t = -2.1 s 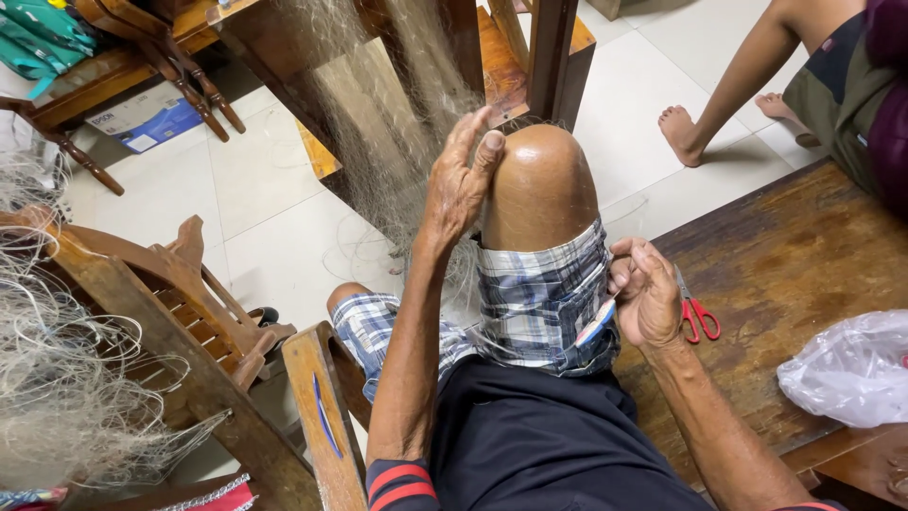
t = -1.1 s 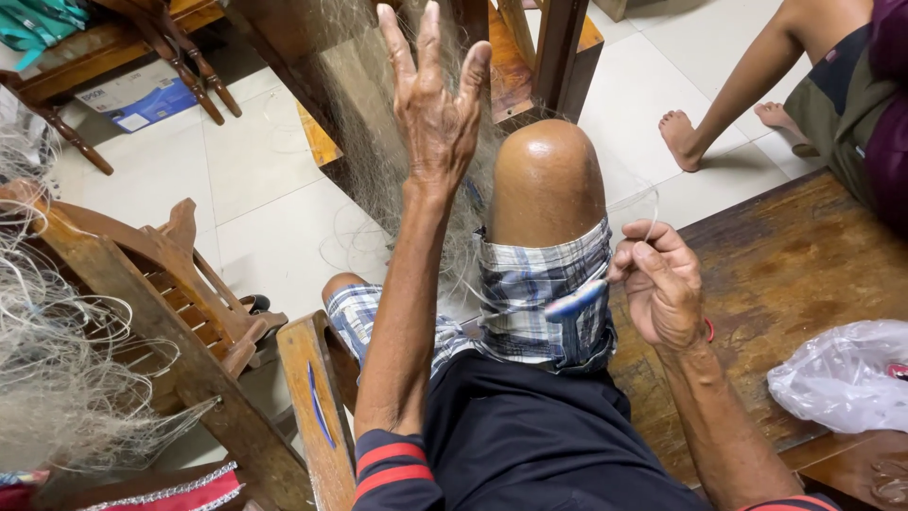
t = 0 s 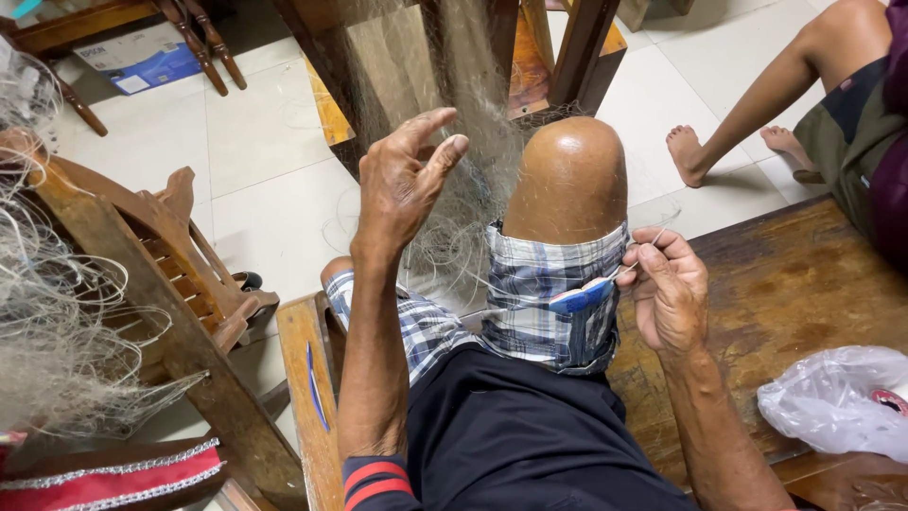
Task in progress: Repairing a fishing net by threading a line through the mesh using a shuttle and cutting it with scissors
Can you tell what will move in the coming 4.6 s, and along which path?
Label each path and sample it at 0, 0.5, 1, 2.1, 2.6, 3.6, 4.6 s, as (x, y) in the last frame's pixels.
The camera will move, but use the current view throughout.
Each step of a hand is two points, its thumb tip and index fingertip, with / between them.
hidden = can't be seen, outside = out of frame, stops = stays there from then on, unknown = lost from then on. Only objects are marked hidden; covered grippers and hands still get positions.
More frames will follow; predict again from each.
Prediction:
blue and white net float: (580, 295) (580, 300) (587, 295) (574, 306) (571, 291) (554, 303) (546, 279)
clear nylon line: (630, 267) (636, 269) (643, 251) (613, 280) (615, 255) (588, 267) (607, 222)
fine translucent fishing net: (443, 121) (436, 114) (440, 112) (446, 119) (440, 108) (449, 100) (470, 81)
left hand: (466, 138)/(453, 111) (533, 183)/(552, 140) (559, 150)/(567, 113) (578, 123)/(571, 102) (546, 107)/(547, 108) (559, 141)/(559, 110) (605, 156)/(607, 113)
right hand: (646, 246)/(640, 234) (649, 250)/(642, 236) (654, 234)/(648, 218) (594, 281)/(605, 290) (594, 269)/(595, 264) (568, 274)/(576, 266) (664, 214)/(625, 199)

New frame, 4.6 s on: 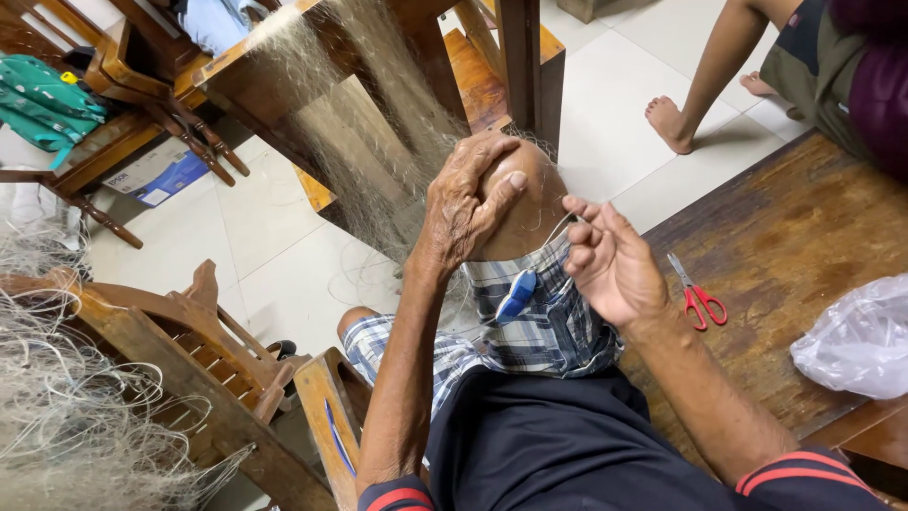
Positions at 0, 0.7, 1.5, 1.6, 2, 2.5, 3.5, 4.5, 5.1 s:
blue and white net float: (516, 294) (523, 289) (516, 309) (511, 310) (501, 315) (496, 318) (493, 324) (498, 309) (484, 322)
clear nylon line: (559, 227) (584, 248) (573, 262) (564, 268) (547, 276) (550, 267) (555, 284) (527, 281) (518, 291)
fine translucent fishing net: (386, 142) (381, 159) (361, 160) (362, 157) (371, 153) (380, 163) (375, 149) (387, 156) (387, 156)
left hand: (525, 173)/(519, 134) (512, 154)/(515, 125) (432, 156)/(446, 147) (426, 154)/(440, 147) (408, 169)/(423, 162) (537, 198)/(529, 148) (443, 170)/(443, 155) (496, 294)/(503, 294) (469, 315)/(474, 313)
right hand: (608, 206)/(570, 201) (647, 215)/(630, 219) (604, 225)/(590, 223) (593, 231)/(580, 229) (561, 249)/(554, 244) (540, 268)/(541, 244) (559, 268)/(554, 262) (549, 283)/(534, 263) (598, 254)/(576, 242)

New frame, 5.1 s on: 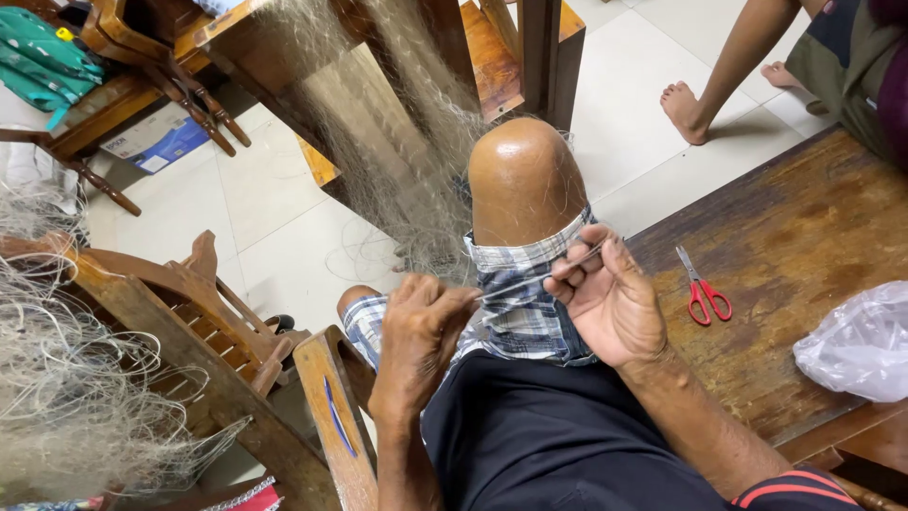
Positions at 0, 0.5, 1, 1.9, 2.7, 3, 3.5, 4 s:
clear nylon line: (525, 281) (572, 280) (588, 283) (545, 253) (509, 247) (492, 242) (494, 237) (480, 197)
fine translucent fishing net: (394, 135) (394, 135) (391, 134) (374, 117) (382, 130) (387, 129) stops
left hand: (474, 303)/(479, 301) (491, 249)/(493, 227) (548, 223)/(554, 214) (502, 146)/(500, 99) (431, 231)/(427, 211) (476, 283)/(479, 233) (399, 242)/(417, 231) (312, 206)/(323, 195)
right hand: (609, 247)/(587, 233) (606, 256)/(598, 249) (608, 271)/(604, 258) (572, 239)/(566, 229) (529, 231)/(529, 224) (504, 239)/(504, 232) (545, 228)/(532, 209) (671, 171)/(643, 148)

